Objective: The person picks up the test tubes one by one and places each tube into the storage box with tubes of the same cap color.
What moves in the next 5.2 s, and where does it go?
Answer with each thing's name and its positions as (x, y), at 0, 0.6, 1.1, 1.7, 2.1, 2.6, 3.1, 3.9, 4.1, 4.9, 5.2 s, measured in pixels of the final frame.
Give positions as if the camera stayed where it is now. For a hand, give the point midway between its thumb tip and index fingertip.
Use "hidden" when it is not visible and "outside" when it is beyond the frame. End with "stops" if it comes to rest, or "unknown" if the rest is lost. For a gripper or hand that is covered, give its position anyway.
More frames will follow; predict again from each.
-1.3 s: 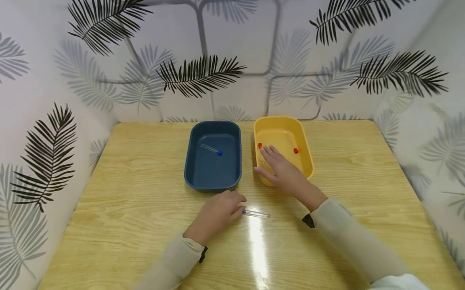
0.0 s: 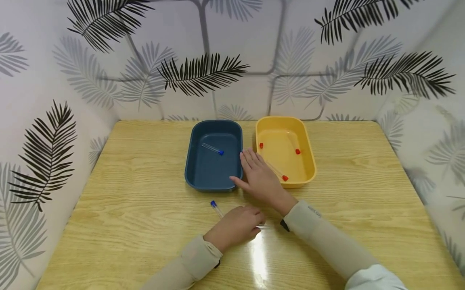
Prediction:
clear test tube with blue cap: (261, 226) (262, 232) (257, 227) (234, 186) (216, 150) (212, 144) (215, 152) (217, 161) (218, 162) (219, 164) (230, 170)
left hand: (260, 221) (258, 225) (255, 222) (237, 185) (220, 154) (216, 145) (219, 153) (220, 161) stops

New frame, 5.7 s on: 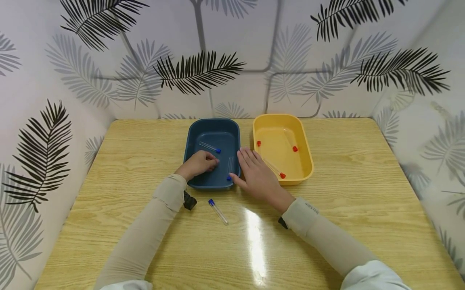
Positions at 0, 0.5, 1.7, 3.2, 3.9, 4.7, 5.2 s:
clear test tube with blue cap: (218, 212) (218, 212) (218, 212) (220, 216) (218, 218) (211, 205) (205, 169)
left hand: (221, 160) (219, 154) (201, 199) (223, 211) (221, 212) (217, 200) (211, 168)

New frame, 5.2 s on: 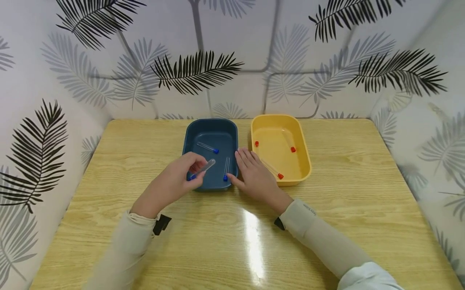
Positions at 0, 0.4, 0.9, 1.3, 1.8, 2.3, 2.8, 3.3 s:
clear test tube with blue cap: (202, 169) (208, 143) (210, 130) (215, 132) (217, 137) stops
left hand: (209, 169) (213, 145) (216, 129) (221, 131) (223, 136) stops

